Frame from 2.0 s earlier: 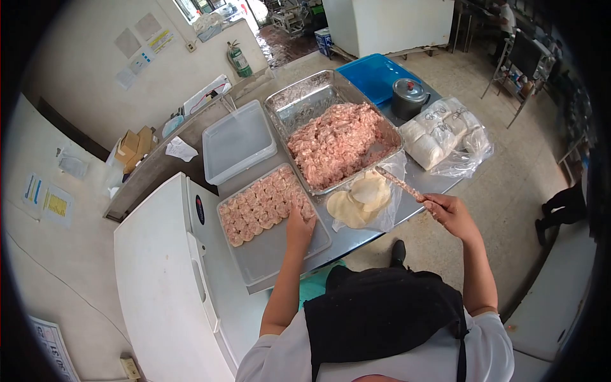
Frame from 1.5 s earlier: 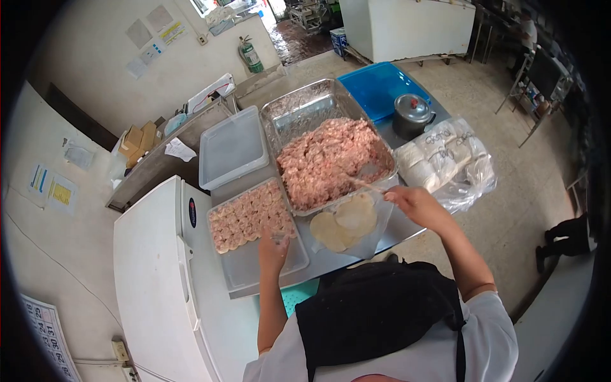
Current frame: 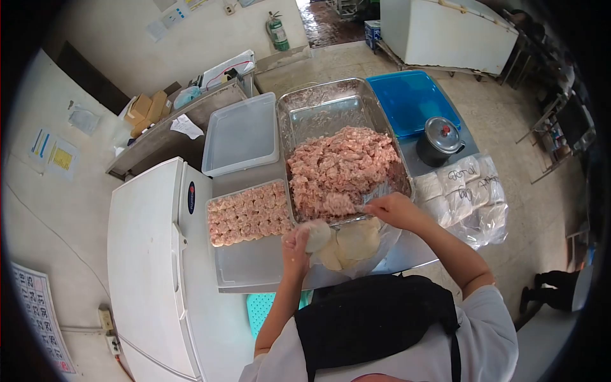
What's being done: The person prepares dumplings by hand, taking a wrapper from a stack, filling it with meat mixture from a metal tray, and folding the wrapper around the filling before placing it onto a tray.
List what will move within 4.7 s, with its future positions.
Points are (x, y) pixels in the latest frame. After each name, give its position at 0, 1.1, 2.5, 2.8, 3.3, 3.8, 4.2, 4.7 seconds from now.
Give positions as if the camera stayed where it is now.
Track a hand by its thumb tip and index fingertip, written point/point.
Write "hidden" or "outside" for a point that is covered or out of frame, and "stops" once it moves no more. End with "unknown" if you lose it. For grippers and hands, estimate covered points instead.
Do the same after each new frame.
meat-covered spreading spatula: (355, 207) (396, 175) (369, 215) (310, 254) (358, 247) (396, 208) (398, 165) (410, 181)
meat dumpling in round wrapper: (314, 235) (339, 178) (319, 214) (270, 241) (270, 247) (278, 242) stops
left hand: (311, 232)/(319, 228) (327, 177)/(327, 164) (339, 223)/(330, 206) (295, 254)/(284, 234) (279, 257)/(267, 237) (287, 248)/(270, 221) (358, 247)/(356, 229) (347, 241)/(346, 237)
right hand: (369, 209)/(374, 212) (417, 191)/(410, 181) (400, 218)/(392, 204) (347, 261)/(341, 245) (376, 269)/(373, 257) (416, 221)/(421, 219) (405, 151)/(406, 149) (426, 178)/(426, 178)

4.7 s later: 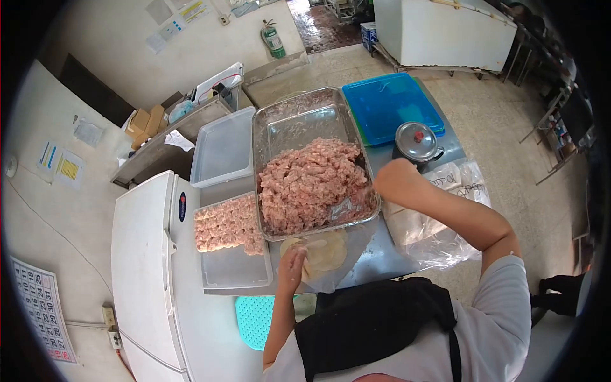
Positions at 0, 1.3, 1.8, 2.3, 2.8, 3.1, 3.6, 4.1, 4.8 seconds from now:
meat-covered spreading spatula: (368, 194) (314, 215) (321, 210) (327, 205) (321, 199) (346, 179) (331, 186) (287, 219) (239, 261)
meat dumpling in round wrapper: (304, 252) (284, 206) (287, 208) (284, 212) (285, 202) (288, 208) (293, 196) (255, 212) (223, 252)
left hand: (306, 253)/(307, 248) (254, 196)/(284, 184) (256, 201)/(280, 187) (304, 219)/(294, 189) (296, 203)/(288, 193) (299, 214)/(284, 189) (306, 204)/(296, 193) (269, 229)/(255, 193) (232, 268)/(228, 250)
right hand: (385, 191)/(387, 191) (333, 228)/(333, 214) (347, 217)/(345, 207) (357, 214)/(351, 212) (351, 200)/(343, 191) (373, 185)/(371, 183) (355, 193)/(352, 183) (317, 230)/(311, 216) (265, 272)/(266, 261)

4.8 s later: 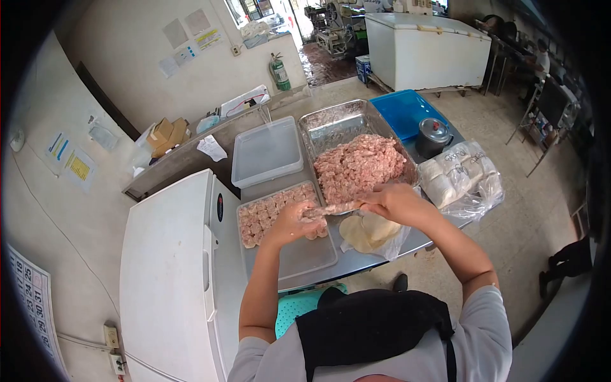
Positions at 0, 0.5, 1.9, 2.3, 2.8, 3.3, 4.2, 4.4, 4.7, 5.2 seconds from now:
meat-covered spreading spatula: (338, 207) (304, 221) (404, 157) (411, 154) (395, 171) (382, 169) (405, 156) (399, 156) (393, 162) (395, 163)
meat dumpling in round wrapper: (308, 213) (277, 219) (307, 231) (307, 231) (307, 231) hidden hidden hidden hidden hidden
meat dumpling in round wrapper: hidden hidden hidden (372, 224) (351, 194) (342, 181) (367, 172) (366, 178) (358, 179) (355, 186)
left hand: (321, 226)/(314, 210) (296, 229)/(286, 210) (373, 221)/(366, 208) (381, 220)/(378, 215) (357, 190)/(351, 186) (317, 173)/(336, 166) (390, 167)/(385, 142) (384, 176)/(377, 165) (383, 174)/(366, 162) (376, 187)/(365, 174)
right hand: (368, 208)/(365, 201) (334, 231)/(331, 220) (417, 151)/(418, 151) (429, 158)/(430, 159) (410, 171)/(410, 175) (400, 176)/(396, 168) (428, 158)/(421, 159) (418, 159)/(412, 155) (413, 161)/(407, 156) (418, 163)/(412, 156)

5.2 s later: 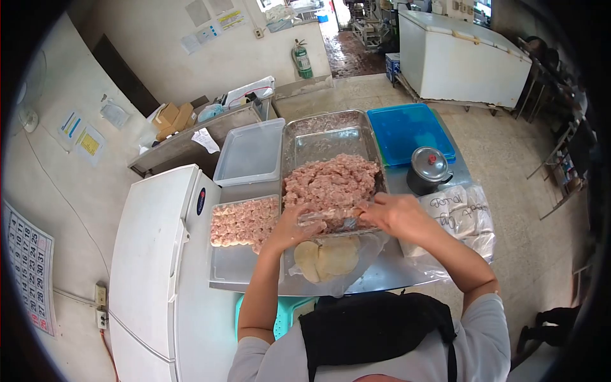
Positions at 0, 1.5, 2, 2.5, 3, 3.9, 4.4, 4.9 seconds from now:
meat-covered spreading spatula: (339, 214) (369, 216) (374, 202) (361, 222) (329, 205) (341, 196) (351, 209) (343, 202)
meat dumpling in round wrapper: (307, 219) (252, 250) stops
meat dumpling in round wrapper: hidden hidden (332, 253) (293, 247) (291, 212) (304, 197) (319, 212) (312, 203)
left hand: (320, 229)/(314, 211) (256, 256)/(247, 239) (339, 260)/(339, 251) (278, 243)/(287, 237) (271, 205)/(285, 198) (285, 184)/(299, 175) (336, 223)/(337, 195) (322, 211)/(316, 203)
right hand: (368, 219)/(365, 209) (392, 218)/(402, 220) (391, 203)/(395, 202) (384, 224)/(386, 225) (337, 212)/(339, 217) (362, 206)/(361, 196) (375, 216)/(367, 211) (369, 209)/(359, 201)

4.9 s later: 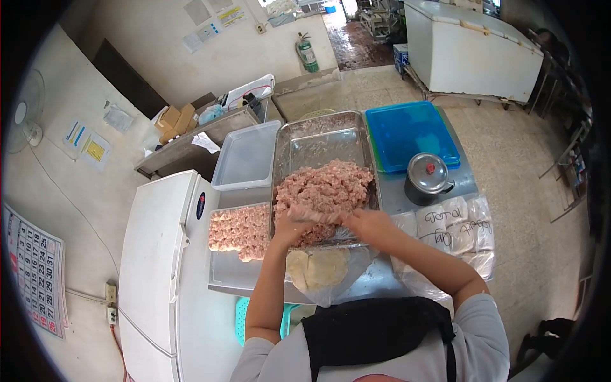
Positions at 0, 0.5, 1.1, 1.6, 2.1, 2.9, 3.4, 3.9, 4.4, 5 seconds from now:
meat-covered spreading spatula: (327, 218) (329, 226) (338, 221) (258, 257) (252, 257) (324, 249) (354, 229) (349, 228) (334, 229) (312, 227)
meat dumpling in round wrapper: (300, 215) (301, 225) (286, 236) (244, 251) (205, 256) (237, 253) stops
meat dumpling in round wrapper: hidden hidden hidden hidden hidden hidden (315, 268) (302, 267) (256, 257) (289, 212)
left hand: (310, 223)/(304, 214) (316, 235)/(314, 213) (299, 246)/(290, 212) (251, 266)/(245, 247) (211, 270)/(207, 253) (241, 257)/(228, 241) (320, 278)/(322, 265) (301, 264)/(304, 260) (249, 252)/(253, 245) (264, 199)/(288, 193)
right hand: (354, 226)/(344, 217) (356, 231)/(349, 220) (368, 229)/(367, 221) (286, 266)/(287, 255) (270, 273)/(272, 261) (338, 258)/(349, 258) (360, 250)/(362, 250) (370, 230)/(371, 230) (345, 231)/(353, 232) (317, 238)/(319, 233)

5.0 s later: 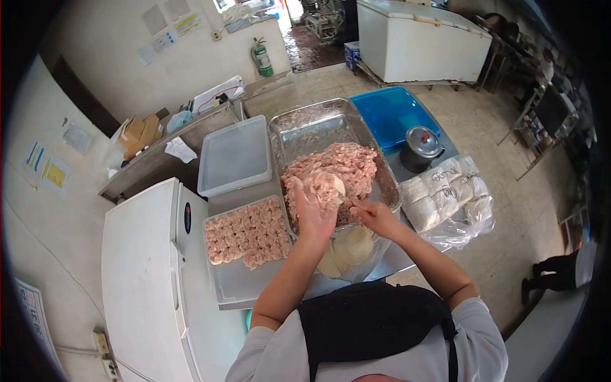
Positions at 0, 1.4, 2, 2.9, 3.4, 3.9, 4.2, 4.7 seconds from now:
meat-covered spreading spatula: (347, 202) (381, 180) (376, 189) (315, 236) (355, 237) (380, 197) (372, 215) (375, 200)
meat dumpling in round wrapper: (326, 188) (343, 194) (355, 192) (227, 260) (237, 269) (237, 265) (246, 263) (246, 263)
left hand: (296, 179)/(320, 169) (359, 205)/(351, 193) (365, 202)/(354, 178) (248, 270)/(238, 254) (248, 270)/(224, 256) (251, 269)/(231, 250) (330, 251)/(323, 237) (354, 246)/(349, 242)
right hand: (355, 210)/(353, 207) (400, 186)/(391, 181) (402, 193)/(391, 187) (343, 246)/(337, 236) (374, 253)/(371, 248) (398, 192)/(408, 191) (386, 216)/(387, 216) (392, 192)/(394, 191)

